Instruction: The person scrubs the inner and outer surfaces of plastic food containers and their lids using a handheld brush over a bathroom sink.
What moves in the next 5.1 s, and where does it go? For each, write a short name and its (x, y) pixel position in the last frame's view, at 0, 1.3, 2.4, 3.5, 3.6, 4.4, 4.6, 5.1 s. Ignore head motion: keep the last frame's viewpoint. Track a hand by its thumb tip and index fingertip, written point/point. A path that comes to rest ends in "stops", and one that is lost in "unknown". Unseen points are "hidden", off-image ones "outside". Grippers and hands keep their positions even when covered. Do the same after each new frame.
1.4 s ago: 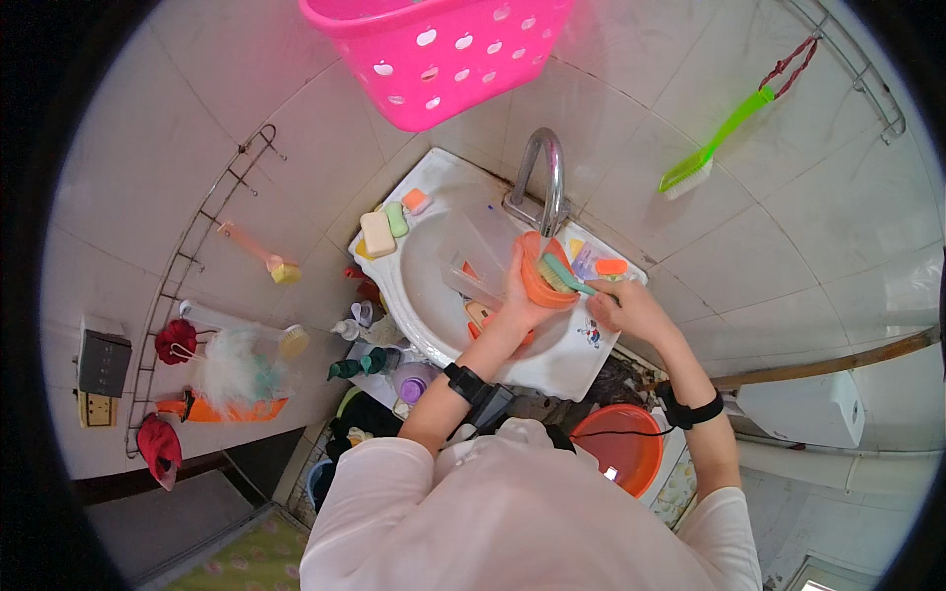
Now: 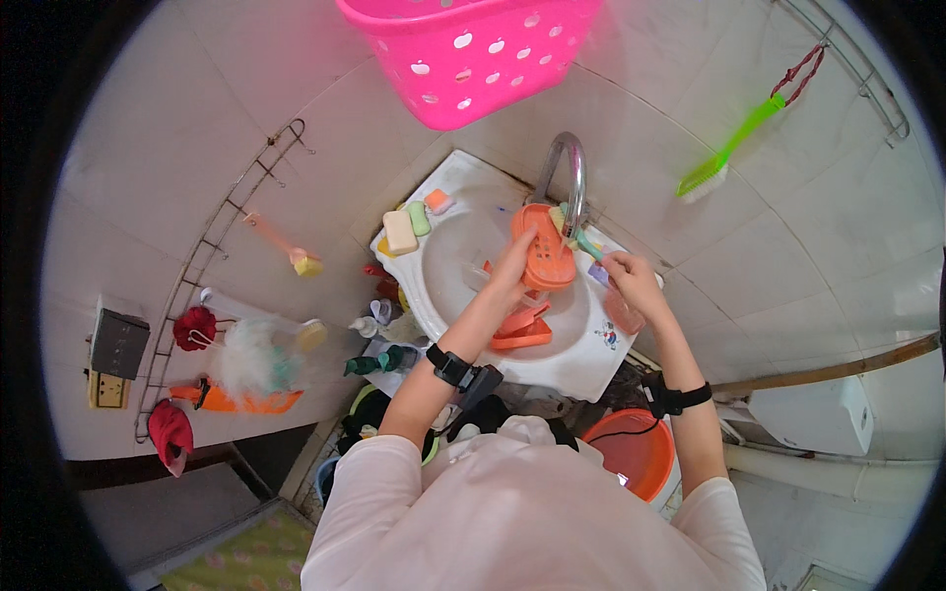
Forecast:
orange slotted soap dish: (542, 247) (513, 221) (571, 254) (546, 253) (536, 247) (552, 256) (537, 243) (548, 260)
teal scrub brush: (582, 241) (577, 263) (598, 267) (598, 255) (589, 264) (604, 252) (588, 267) (605, 248)
left hand: (531, 226)/(542, 225) (494, 204)/(513, 203) (565, 237)/(575, 236) (540, 259)/(531, 223) (532, 255)/(520, 220) (541, 260)/(527, 217) (532, 252)/(514, 211) (536, 269)/(527, 224)
right hand: (605, 259)/(602, 270) (596, 290)/(597, 272) (613, 318)/(615, 286) (613, 291)/(614, 273) (605, 300)/(604, 281) (609, 288)/(612, 269) (598, 302)/(598, 282) (614, 287)/(615, 266)

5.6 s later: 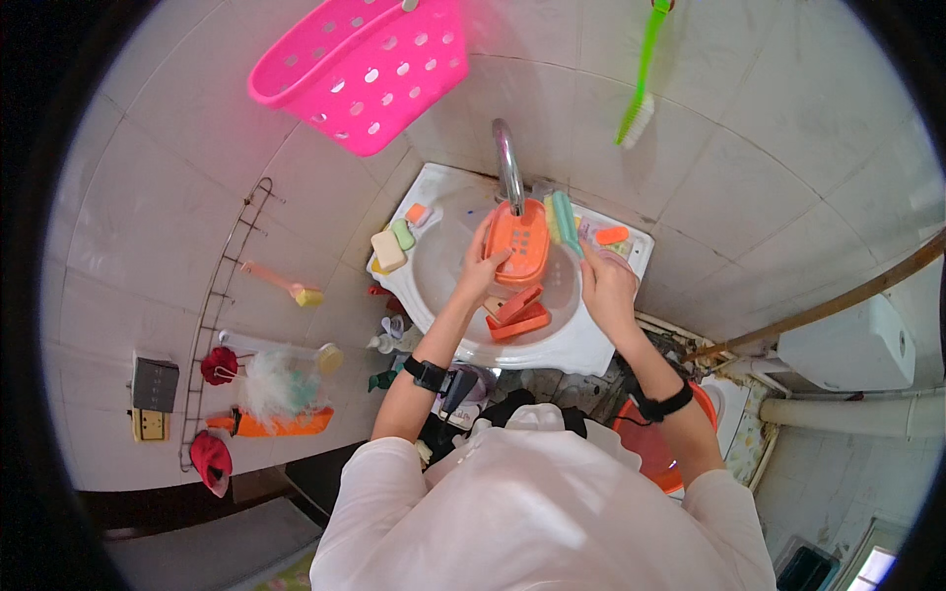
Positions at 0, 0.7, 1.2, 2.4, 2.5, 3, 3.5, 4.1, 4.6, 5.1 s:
orange slotted soap dish: (519, 242) (518, 264) (532, 263) (501, 221) (512, 225) (491, 216) (511, 230) (512, 239) (527, 263) (518, 258)
teal scrub brush: (566, 228) (569, 230) (569, 227) (558, 235) (568, 214) (550, 234) (569, 232) (568, 249) (567, 247) (567, 260)
left hand: (511, 251)/(496, 211) (505, 267)/(513, 231) (519, 243)/(523, 244) (507, 225)/(497, 217) (510, 228)/(496, 219) (495, 219)/(472, 212) (510, 233)/(494, 215) (511, 243)/(499, 226) (521, 262)/(514, 243) (518, 259)/(510, 237)
right hand: (588, 263)/(584, 240) (596, 260)/(592, 244) (578, 246)/(581, 264) (568, 281)/(569, 247) (575, 265)/(576, 230) (557, 289)/(559, 253) (597, 272)/(584, 247) (593, 293)/(587, 263) (597, 289)/(588, 261) (595, 300)/(588, 270)

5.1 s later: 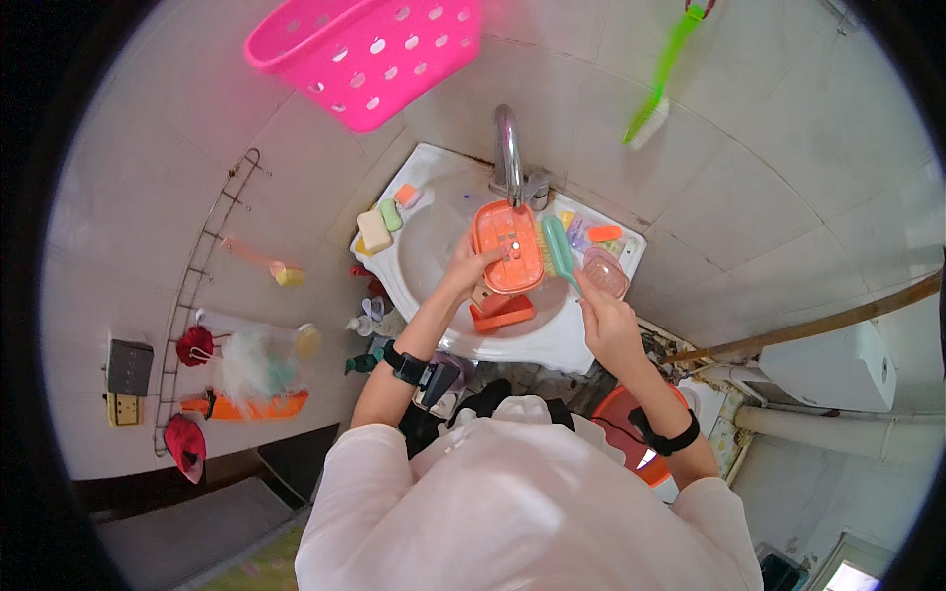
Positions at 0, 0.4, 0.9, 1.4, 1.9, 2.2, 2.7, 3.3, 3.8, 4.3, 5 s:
orange slotted soap dish: (508, 247) (510, 255) (518, 271) (522, 266) (511, 263) (520, 277) (531, 253) (513, 258) (505, 256) (480, 242) (475, 239)
teal scrub brush: (560, 254) (559, 247) (563, 217) (592, 221) (557, 230) (550, 218) (526, 236) (529, 260) (508, 257) (518, 280) (509, 263)
left hand: (508, 248)/(501, 225) (507, 253)/(501, 225) (514, 268)/(515, 232) (516, 263)/(521, 236) (507, 258)/(510, 240) (518, 275)/(524, 257) (489, 218)/(537, 216) (476, 214)/(531, 220) (467, 215)/(513, 214) (469, 216)/(475, 191) (442, 213)/(457, 183)
right hand: (586, 297)/(581, 266) (582, 297)/(575, 267) (589, 263)/(585, 232) (620, 270)/(614, 239) (597, 276)/(583, 250) (594, 262)/(580, 236) (558, 286)/(549, 256) (552, 303)/(546, 274) (533, 297)/(526, 271) (558, 305)/(542, 287) (545, 305)/(529, 283)

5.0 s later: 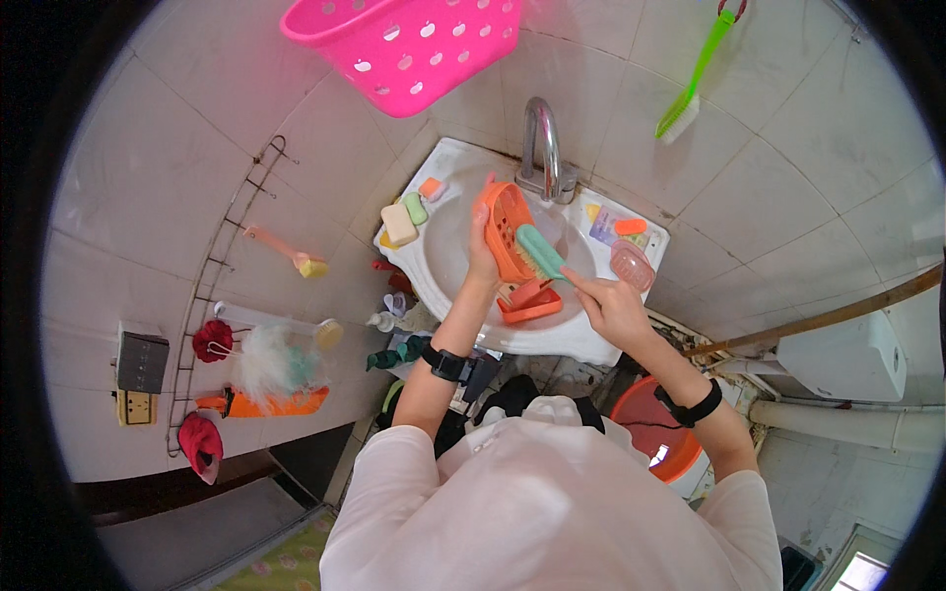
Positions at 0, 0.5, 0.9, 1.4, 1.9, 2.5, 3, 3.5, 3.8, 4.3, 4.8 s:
orange slotted soap dish: (510, 232) (527, 246) (533, 246) (532, 243) (549, 255) (545, 251) (543, 250) (526, 240) (526, 241) (533, 246) (539, 244)
teal scrub brush: (544, 256) (533, 240) (548, 228) (545, 263) (568, 241) (562, 232) (551, 244) (556, 253) (552, 249) (552, 228) (543, 242)
left hand: (478, 205)/(491, 176) (480, 211)/(522, 198) (488, 209)/(533, 201) (490, 208)/(533, 200) (512, 216)/(553, 215) (515, 208)/(556, 207) (511, 208)/(549, 211) (492, 201)/(534, 200) (492, 204)/(529, 201) (497, 201)/(531, 200) (504, 200)/(542, 200)
right hand: (580, 297)/(565, 275) (572, 283)/(556, 254) (579, 277)/(568, 248) (583, 300)/(568, 273) (599, 282)/(590, 256) (590, 284)/(583, 258) (579, 295)/(568, 267) (579, 293)/(571, 271) (582, 284)/(572, 262) (576, 265)/(566, 241) (570, 281)/(559, 262)

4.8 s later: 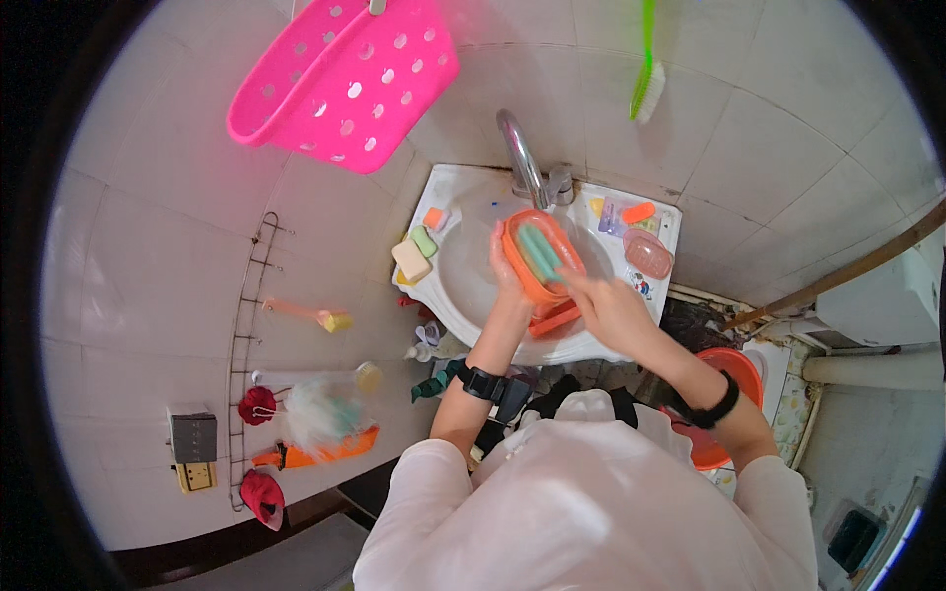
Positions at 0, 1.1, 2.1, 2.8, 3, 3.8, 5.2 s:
orange slotted soap dish: (541, 257) (525, 253) (513, 262) (517, 257) (502, 250) (498, 252) (480, 242)
teal scrub brush: (542, 257) (540, 241) (531, 268) (525, 245) (526, 267) (499, 235) (499, 225)
left hand: (497, 222)/(535, 213) (478, 220)/(513, 215) (466, 233)/(497, 215) (467, 225)/(493, 203) (455, 222)/(481, 197) (445, 220)/(481, 199) (456, 229)/(476, 200)
right hand: (577, 291)/(563, 273) (577, 268)/(561, 249) (575, 305)/(554, 279) (564, 289)/(547, 261) (569, 300)/(551, 272) (548, 273)/(528, 250) (547, 264)/(522, 235)

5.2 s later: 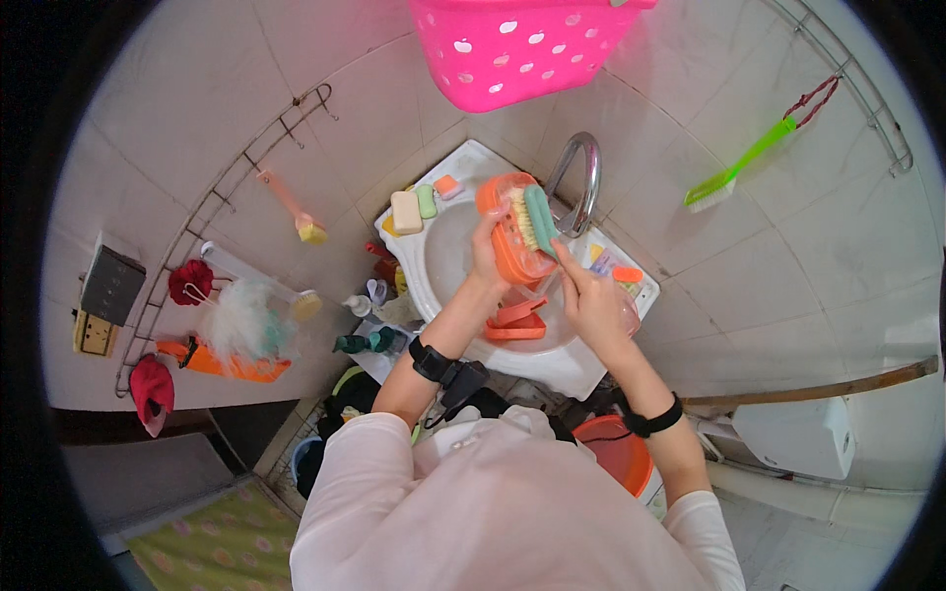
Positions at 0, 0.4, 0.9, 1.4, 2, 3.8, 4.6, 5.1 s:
orange slotted soap dish: (513, 229) (518, 239) (507, 214) (517, 214) (505, 222) (528, 257) (534, 248) (539, 253)
teal scrub brush: (540, 225) (537, 218) (536, 274) (534, 276) (536, 260) (586, 279) (562, 215) (572, 220)
left hand: (503, 206)/(528, 192) (509, 212)/(532, 195) (516, 224)/(517, 180) (527, 240)/(527, 182) (507, 190)/(523, 198) (514, 216)/(543, 229) (534, 240)/(531, 229) (535, 241)/(534, 232)
right hand: (563, 279)/(556, 243) (559, 274)/(551, 239) (575, 310)/(560, 282) (573, 304)/(554, 282) (582, 299)/(557, 266) (606, 306)/(594, 309) (567, 246)/(575, 246) (585, 240)/(583, 247)

